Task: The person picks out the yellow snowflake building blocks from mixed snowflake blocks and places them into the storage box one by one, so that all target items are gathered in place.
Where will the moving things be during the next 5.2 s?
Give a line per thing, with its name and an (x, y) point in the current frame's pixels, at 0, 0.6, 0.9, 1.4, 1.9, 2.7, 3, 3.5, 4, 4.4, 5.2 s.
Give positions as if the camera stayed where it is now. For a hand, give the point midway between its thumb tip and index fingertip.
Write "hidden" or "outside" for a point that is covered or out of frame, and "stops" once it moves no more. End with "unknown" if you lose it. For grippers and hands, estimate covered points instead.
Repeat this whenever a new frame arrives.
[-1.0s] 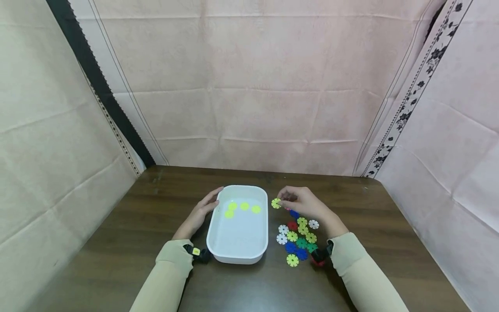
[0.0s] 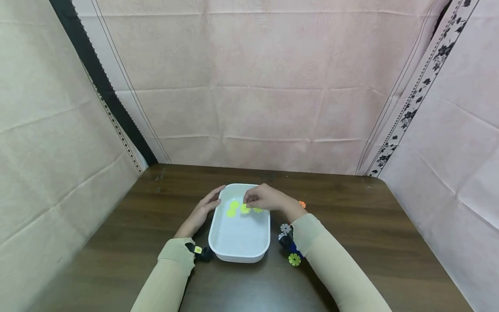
right hand: (244, 206) (243, 208) (242, 208) (243, 207) (242, 207) (242, 206) (241, 205) (246, 201) (257, 199) (271, 197) (298, 208)

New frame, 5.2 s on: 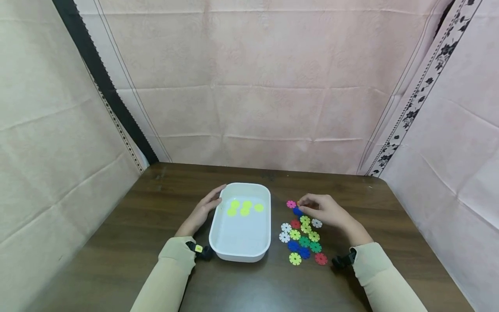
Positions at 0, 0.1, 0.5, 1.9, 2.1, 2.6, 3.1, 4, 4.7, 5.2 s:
yellow snowflake block: (305, 221) (305, 221) (305, 221) (305, 219) (306, 218) (307, 216) (309, 214) (259, 200) (256, 216) (255, 216)
right hand: (298, 208) (303, 211) (306, 218) (307, 219) (309, 217) (310, 215) (311, 213) (257, 197) (250, 212) (247, 209)

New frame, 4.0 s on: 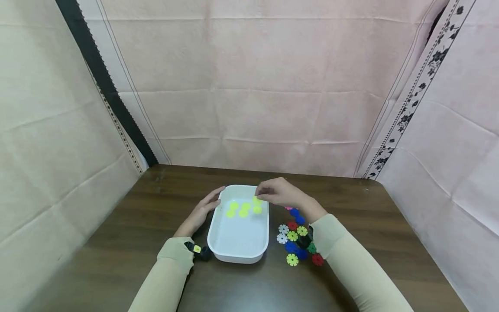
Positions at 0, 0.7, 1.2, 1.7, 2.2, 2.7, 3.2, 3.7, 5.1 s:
yellow snowflake block: (257, 201) (255, 218) stops
right hand: (256, 198) (249, 213) (245, 210) (248, 205) (264, 200) (294, 204) (301, 209) (303, 220) (304, 234)

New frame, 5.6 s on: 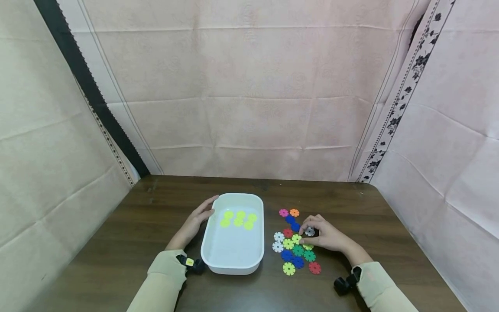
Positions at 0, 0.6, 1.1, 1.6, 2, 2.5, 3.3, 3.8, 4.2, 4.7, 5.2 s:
yellow snowflake block: (296, 239) (297, 238) (297, 237) (297, 237) (298, 236) (299, 232) (300, 227) (297, 223) (264, 213) (225, 231) (226, 228)
right hand: (299, 238) (299, 237) (300, 237) (298, 237) (299, 237) (301, 232) (303, 229) (299, 221) (262, 211) (224, 226) (226, 225)

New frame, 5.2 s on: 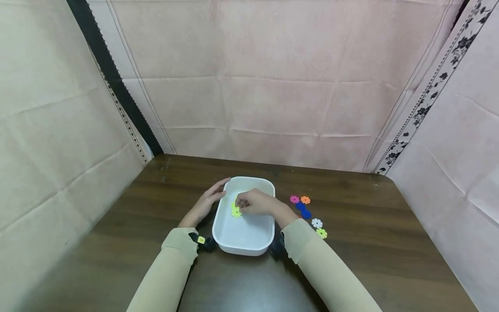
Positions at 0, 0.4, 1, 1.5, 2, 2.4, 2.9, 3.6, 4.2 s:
right hand: (236, 209) (237, 210) (237, 210) (235, 208) (234, 203) (242, 203) (287, 203) (324, 231) (323, 231)

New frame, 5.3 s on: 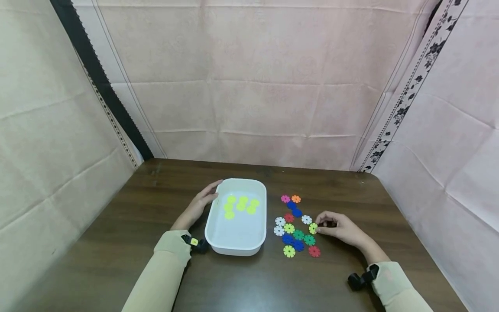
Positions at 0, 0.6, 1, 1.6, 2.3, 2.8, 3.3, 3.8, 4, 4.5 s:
yellow snowflake block: (313, 228) (313, 228) (314, 228) (314, 227) (301, 210) (242, 209) (242, 215) stops
right hand: (315, 227) (315, 226) (315, 225) (315, 224) (303, 208) (242, 206) (237, 211) (235, 206) (235, 204) (238, 198)

